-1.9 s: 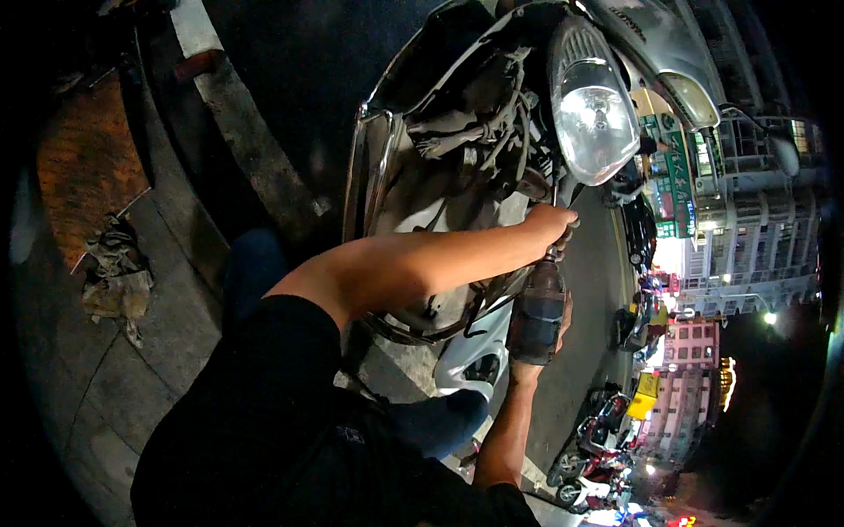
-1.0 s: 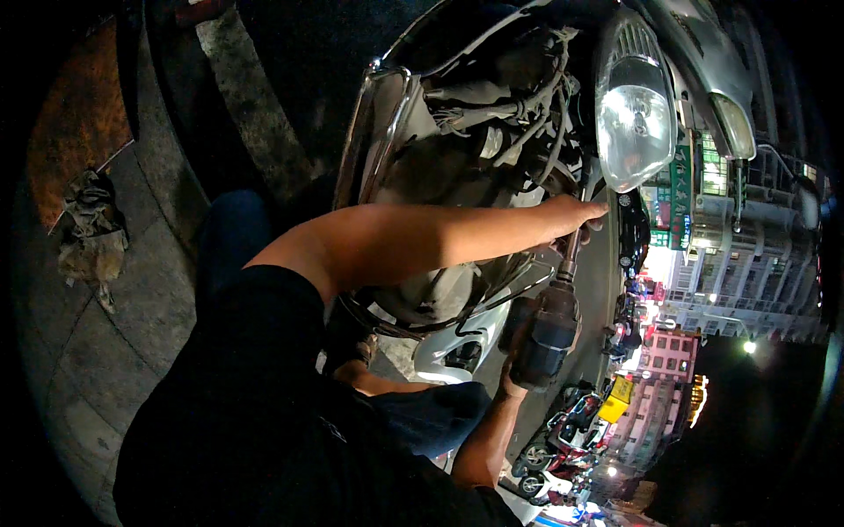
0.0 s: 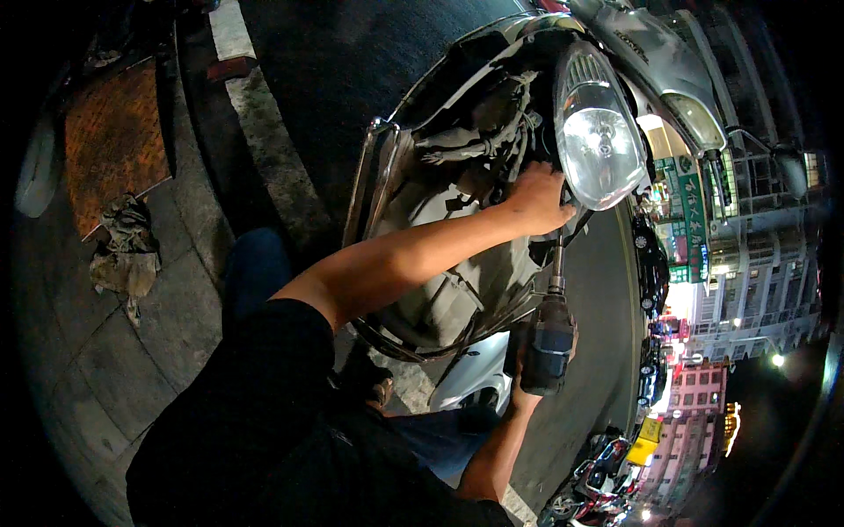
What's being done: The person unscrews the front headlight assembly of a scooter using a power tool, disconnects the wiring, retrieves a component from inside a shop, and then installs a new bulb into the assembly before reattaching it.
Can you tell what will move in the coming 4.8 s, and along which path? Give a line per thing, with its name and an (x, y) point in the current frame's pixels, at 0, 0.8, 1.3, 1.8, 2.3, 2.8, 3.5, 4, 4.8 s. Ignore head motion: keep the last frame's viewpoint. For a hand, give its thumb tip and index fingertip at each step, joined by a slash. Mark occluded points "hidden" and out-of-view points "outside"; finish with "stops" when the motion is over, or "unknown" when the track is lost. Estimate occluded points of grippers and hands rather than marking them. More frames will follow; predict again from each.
cordless impact wrench with extension: (547, 343) (557, 379) (551, 383) (585, 351) (502, 334) (427, 342) (489, 338) stops
scooter headlight assembly: (597, 134) (597, 134) (597, 134) (597, 134) (597, 134) (597, 134) (597, 134) (574, 118) (585, 128)
left hand: (571, 209)/(557, 178) (560, 196)/(554, 184) (528, 206)/(524, 198) (514, 186)/(513, 176) (473, 175)/(472, 165) (466, 189)/(465, 180) (520, 167)/(514, 145) (579, 62)/(552, 59) (586, 69)/(572, 74)
right hand: (525, 331)/(560, 320) (519, 380)/(555, 367) (518, 400)/(529, 370) (558, 353)/(555, 329) (491, 334)/(484, 331) (422, 336)/(413, 332) (592, 262)/(590, 249) (628, 155)/(604, 134) (633, 167)/(611, 142)

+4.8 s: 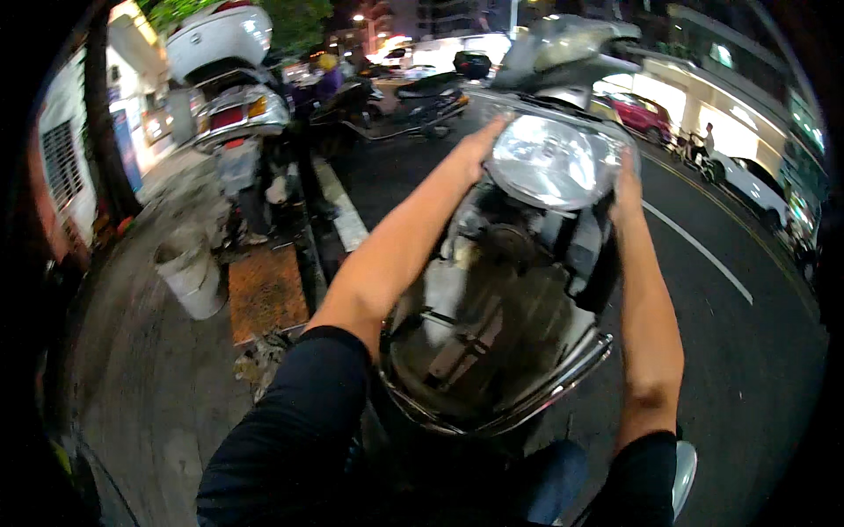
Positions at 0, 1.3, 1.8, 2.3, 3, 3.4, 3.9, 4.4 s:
scooter headlight assembly: (554, 158) (501, 204) (499, 211) (470, 225) (471, 229) (467, 232) (467, 232) (485, 230)
tan rubber dust boot: hidden (559, 167) (559, 167) (559, 167) (525, 187) (541, 201) (549, 211) (551, 210)
left hand: (502, 119)/(512, 131) (495, 117)/(487, 117) (512, 142)/(486, 121) (487, 145)/(484, 114) (487, 148)/(483, 115) (484, 148)/(485, 117) (487, 146)/(487, 116) (495, 150)/(494, 119)
right hand: (627, 148)/(608, 153) (511, 264)/(532, 217) (515, 294)/(520, 246) (544, 284)/(540, 264) (525, 221)/(527, 198) (546, 223)/(547, 206) (535, 215)/(534, 193) (531, 202)/(526, 193)

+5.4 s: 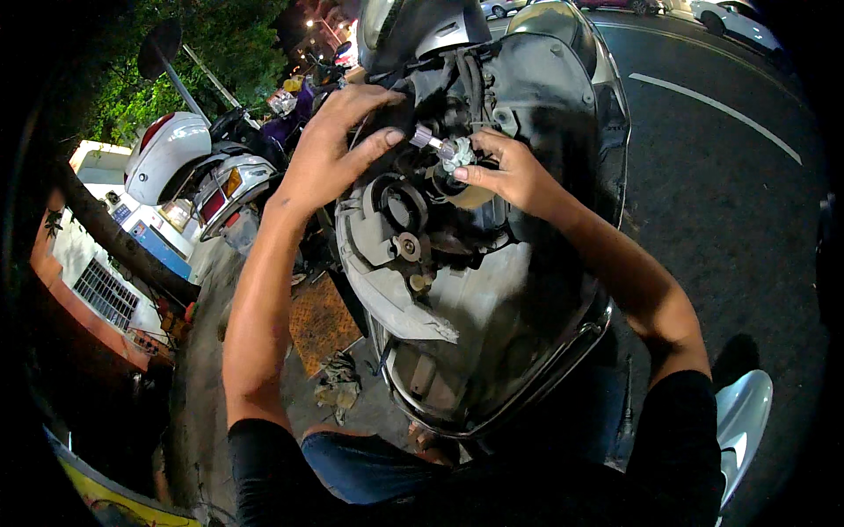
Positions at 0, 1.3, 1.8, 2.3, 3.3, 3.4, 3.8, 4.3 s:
tan rubber dust boot: (467, 192) (466, 205) (465, 200) (466, 191) (447, 197) stops
white bulb socket: (458, 155) (453, 172) (471, 179) (474, 172) (437, 146) (442, 146) stops
small headlight bulb: (427, 138) (423, 163) (278, 276) (379, 402) stops
left hand: (391, 137)/(394, 94) (407, 177)/(399, 147) (271, 295)/(268, 276) (327, 376)/(328, 379) (428, 144)/(426, 130) (431, 145)/(431, 133) (429, 146)/(425, 144) (432, 143)/(421, 141)
right hand: (461, 175)/(462, 161) (460, 196)/(461, 167) (482, 195)/(463, 169) (484, 195)/(454, 159) (448, 166)/(459, 139) (454, 163)/(461, 131) (445, 167)/(444, 146) (446, 156)/(441, 147)

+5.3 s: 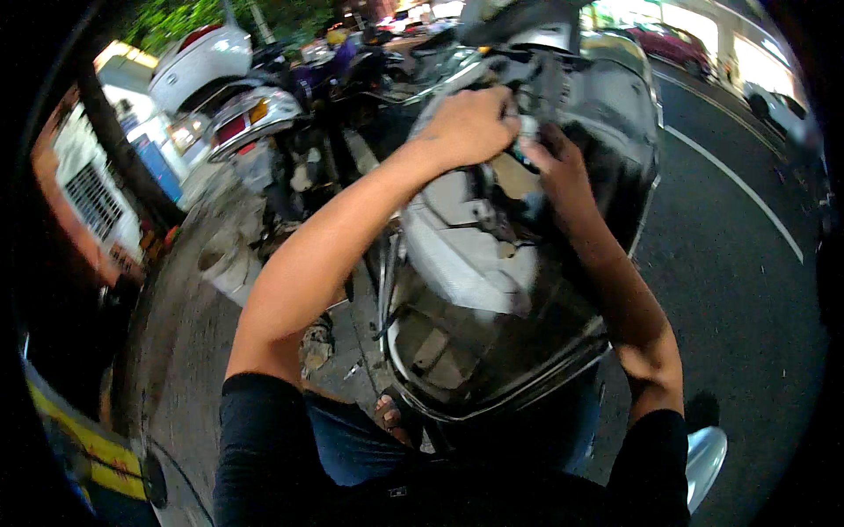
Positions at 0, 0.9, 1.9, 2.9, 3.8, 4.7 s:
tan rubber dust boot: (514, 175) (530, 183) hidden hidden hidden hidden
white bulb socket: (526, 130) (536, 146) hidden hidden hidden hidden
left hand: (516, 121)/(503, 107) (515, 129)/(509, 95) (231, 459)/(236, 460) unknown
right hand: (524, 140)/(524, 121) (549, 156)/(541, 140) (585, 303)/(595, 296) (279, 406)/(289, 404) unknown

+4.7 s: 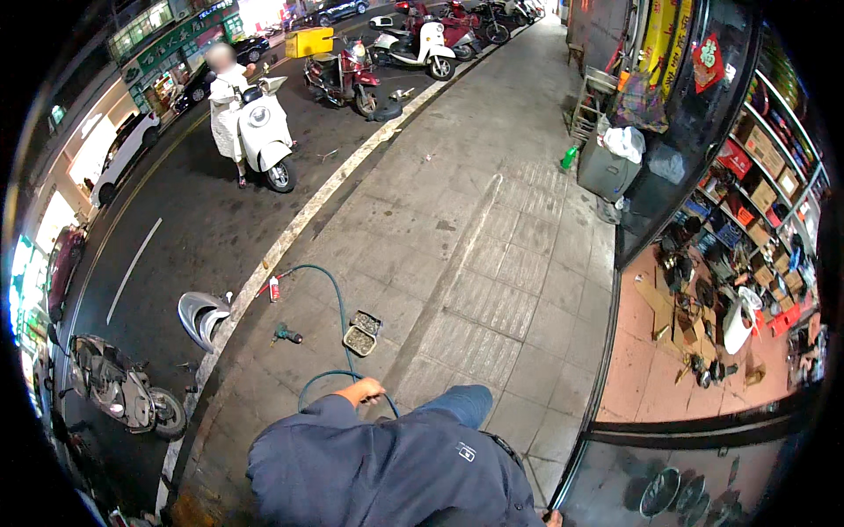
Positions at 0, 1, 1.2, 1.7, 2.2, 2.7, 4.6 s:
left hand: (389, 391)/(383, 399) (572, 273)/(565, 274) (538, 273)/(531, 277) (672, 247)/(669, 249) (696, 312)/(691, 311) (770, 367)/(767, 370) unknown
right hand: (555, 510)/(551, 510) (613, 434)/(605, 438) (652, 393)/(644, 399) (636, 419)/(626, 415) (693, 441)/(685, 444) (679, 460)/(671, 454) (736, 502)/(735, 499)

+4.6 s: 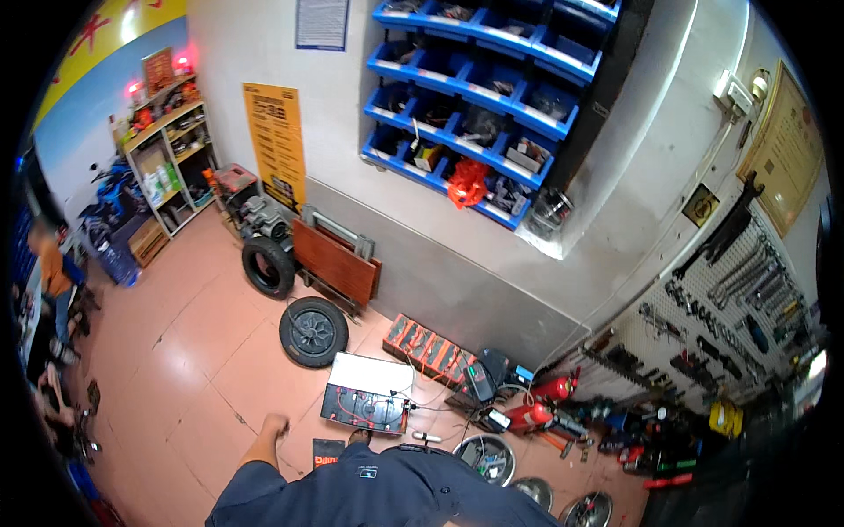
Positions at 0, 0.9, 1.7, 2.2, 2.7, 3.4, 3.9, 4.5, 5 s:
small white bulb box: hidden hidden (504, 355) (499, 459) outside outside outside outside outside
left hand: (291, 419)/(292, 424) (528, 151)/(522, 142) (490, 346)/(506, 350) (497, 442)/(514, 452) outside outside outside outside outside
right hand: (514, 486)/(507, 491) outside (488, 462)/(494, 460) (490, 467)/(516, 460) outside outside outside outside outside

